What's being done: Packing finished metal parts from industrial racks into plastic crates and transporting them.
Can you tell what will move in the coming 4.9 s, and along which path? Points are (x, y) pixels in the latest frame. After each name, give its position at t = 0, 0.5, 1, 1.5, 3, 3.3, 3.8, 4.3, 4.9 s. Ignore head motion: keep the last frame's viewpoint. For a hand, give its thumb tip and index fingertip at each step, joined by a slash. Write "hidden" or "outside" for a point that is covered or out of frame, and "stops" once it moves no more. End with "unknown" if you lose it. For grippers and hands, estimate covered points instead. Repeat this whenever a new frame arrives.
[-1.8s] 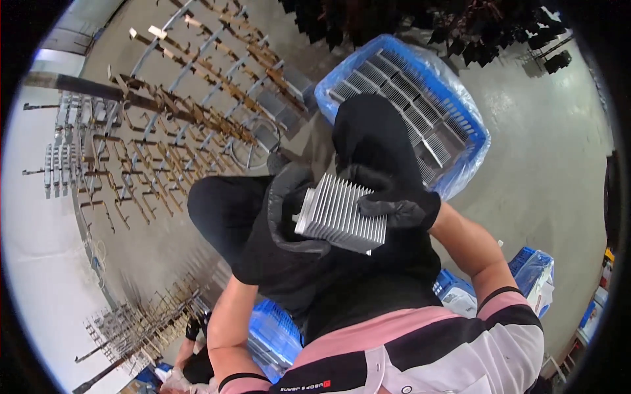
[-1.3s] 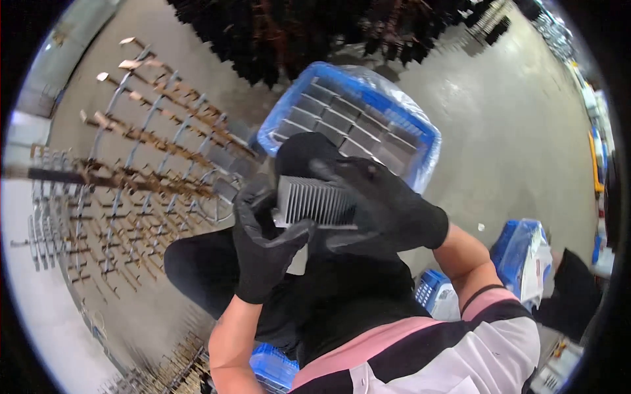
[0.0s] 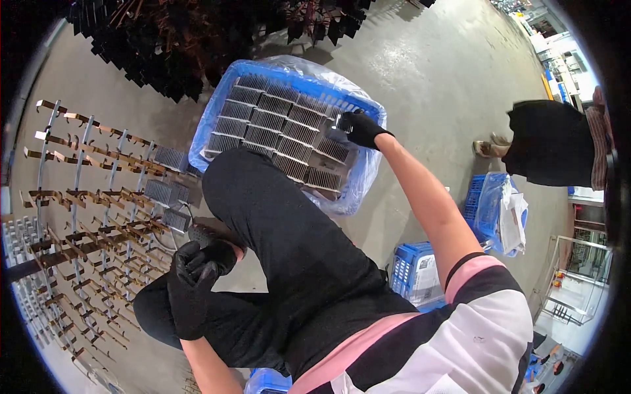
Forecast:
finned aluminum heat sink: (338, 128) (336, 127) (344, 112) stops
finned aluminum heat sink: (176, 220) (176, 220) (176, 220) (176, 220) (176, 220) (186, 217) (198, 229) (157, 295) (269, 125)
left hand: (212, 265)/(198, 246) (212, 267)/(196, 248) (215, 265)/(200, 247) (215, 268)/(199, 251) (190, 244)/(188, 236) (205, 239)/(200, 231) (205, 245)/(203, 234) (172, 314)/(162, 305) (247, 221)/(216, 191)
right hand: (346, 138)/(342, 123) (331, 150)/(336, 133) (334, 152)/(336, 139) (321, 181)/(318, 164) (375, 166)/(368, 159) (373, 158)/(369, 154) (356, 168)/(350, 155) (303, 165)/(308, 142) (271, 169)/(288, 112)

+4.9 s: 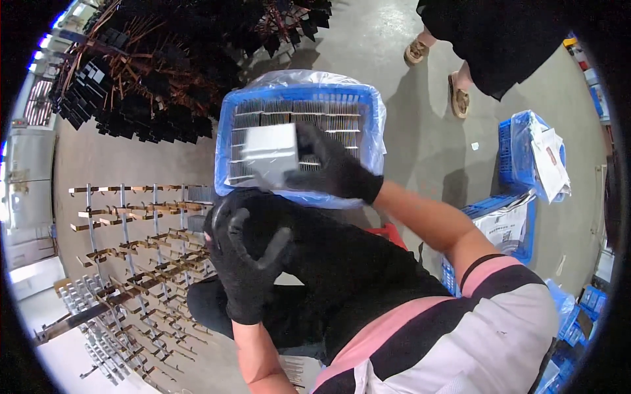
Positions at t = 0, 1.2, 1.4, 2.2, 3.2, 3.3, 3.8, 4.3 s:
finned aluminum heat sink: (270, 153) (337, 173) (337, 173) hidden hidden hidden hidden hidden
clear plastic liner bag: (308, 98) (308, 98) (312, 103) (324, 145) (318, 153) (318, 152) (305, 155) (315, 149)
left hand: (277, 234)/(243, 218) (231, 224)/(230, 212) (260, 211)/(256, 200) (245, 218)/(248, 202) (280, 182)/(269, 162) (276, 184)/(264, 164) (265, 158)/(260, 150) (257, 151)/(242, 140)
right hand: (288, 184)/(289, 130) (378, 179)/(386, 163) (369, 203)/(369, 194) (368, 90)/(376, 63) (322, 92)/(325, 74) (311, 90)/(315, 77) (316, 140)/(310, 140) (260, 128)/(248, 108)

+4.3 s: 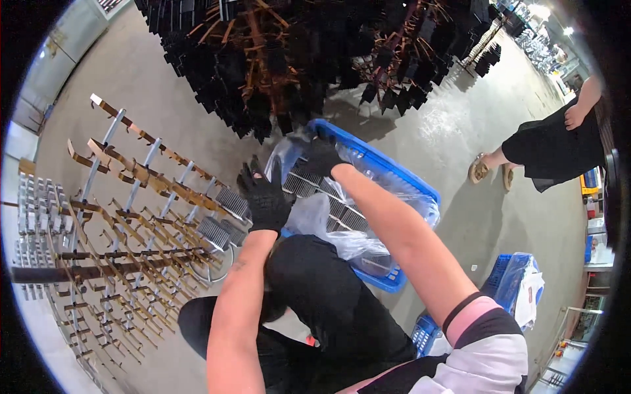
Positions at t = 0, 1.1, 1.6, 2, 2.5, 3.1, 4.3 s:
blue plastic crate: (350, 205) (344, 200) (338, 210) (347, 208) (590, 238) hidden (601, 266)
clear plastic liner bag: (335, 207) (315, 216) (318, 225) (319, 221) (486, 247) (557, 225) (579, 271)
left hand: (288, 183)/(281, 165) (255, 212)/(248, 173) (243, 194)/(241, 180) (232, 182)/(235, 170) (473, 97)/(451, 95) (568, 138)/(568, 133) (588, 232)/(586, 235)
right hand: (296, 160)/(296, 134) (356, 233)/(374, 219) (381, 257)/(393, 256) (386, 267)/(392, 266) (517, 321)/(506, 326) (566, 303)/(555, 315) (572, 318)/(565, 328)

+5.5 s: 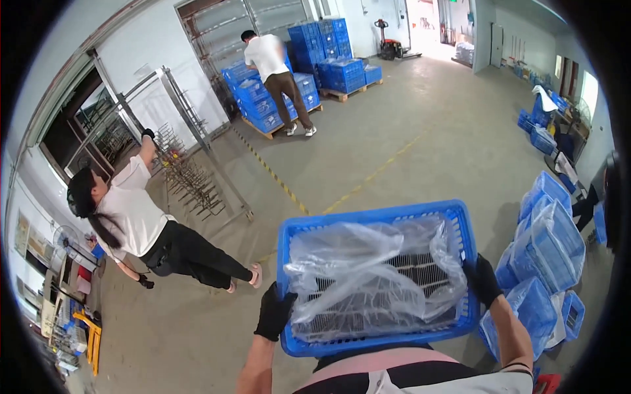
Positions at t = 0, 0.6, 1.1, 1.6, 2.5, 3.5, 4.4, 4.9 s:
blue plastic crate: (377, 279) (359, 169) (365, 123) (359, 97) (348, 71) (335, 64) (305, 78) (303, 76)
clear plastic liner bag: (373, 276) (357, 168) (364, 123) (358, 98) (347, 72) (334, 65) (304, 78) (302, 76)
left hand: (294, 296)/(287, 285) (302, 175)/(298, 171) (322, 126)/(318, 126) (328, 99)/(324, 99) (323, 75)/(320, 77) (314, 68)/(311, 70) (282, 82)/(279, 83) (281, 78)/(274, 77)
right hand: (464, 265)/(465, 259) (435, 172)/(437, 171) (426, 120)/(427, 124) (410, 95)/(412, 98) (382, 64)/(383, 67) (364, 55)/(365, 57) (327, 76)/(328, 76) (323, 78)/(322, 80)

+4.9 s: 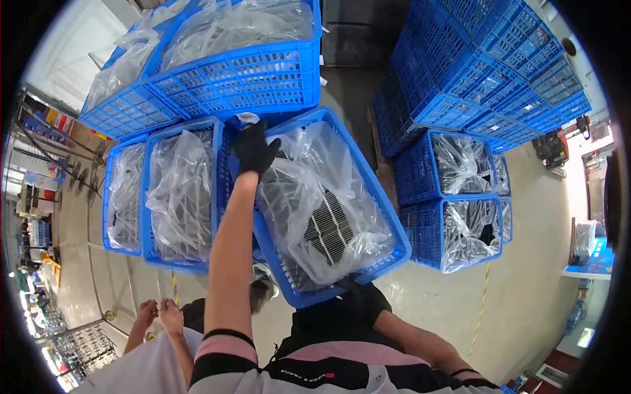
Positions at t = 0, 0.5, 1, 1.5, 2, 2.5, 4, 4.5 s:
blue plastic crate: (325, 207) (314, 196) (316, 202) (322, 217) (320, 217) (281, 214) (239, 222) (229, 222)
clear plastic liner bag: (323, 202) (314, 190) (316, 201) (318, 218) (315, 215) (272, 220) (219, 215) (212, 215)
left hand: (276, 143)/(260, 125) (289, 273)/(280, 258) (313, 265)/(306, 255) (328, 282)/(318, 277) (342, 293)/(328, 293) (301, 276)/(284, 272) (217, 302)/(229, 296) (241, 320)/(237, 311)
right hand: (342, 285)/(343, 277) (313, 283)/(309, 271) (379, 232)/(365, 218) (295, 125)/(286, 115) (306, 131)/(299, 123) (325, 104)/(320, 94) (292, 160)/(297, 148) (283, 156)/(294, 147)

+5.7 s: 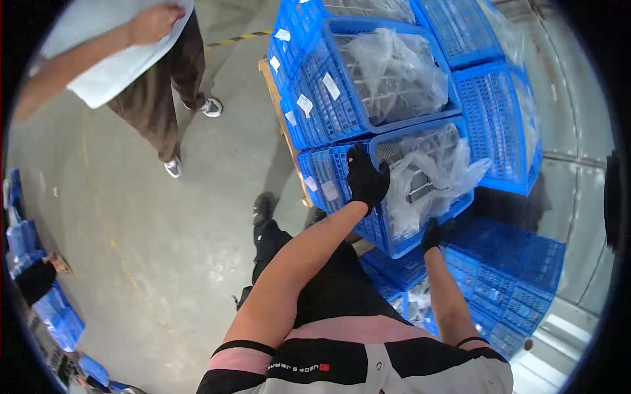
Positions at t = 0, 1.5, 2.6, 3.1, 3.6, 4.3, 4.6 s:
blue plastic crate: (414, 185) (414, 200) stops
clear plastic liner bag: (426, 180) (437, 210) stops
left hand: (381, 163)/(356, 142) (214, 250)/(212, 251) (188, 303)/(187, 302) (155, 305)/(151, 300) (140, 281)/(136, 274) (147, 293)/(143, 287) (164, 306)/(161, 301)
right hand: (429, 217)/(438, 216) (423, 142)/(430, 132) (240, 193)/(234, 188) (206, 174)/(222, 148) (184, 146)/(210, 127) (203, 207)/(209, 214) (153, 198)/(159, 203)

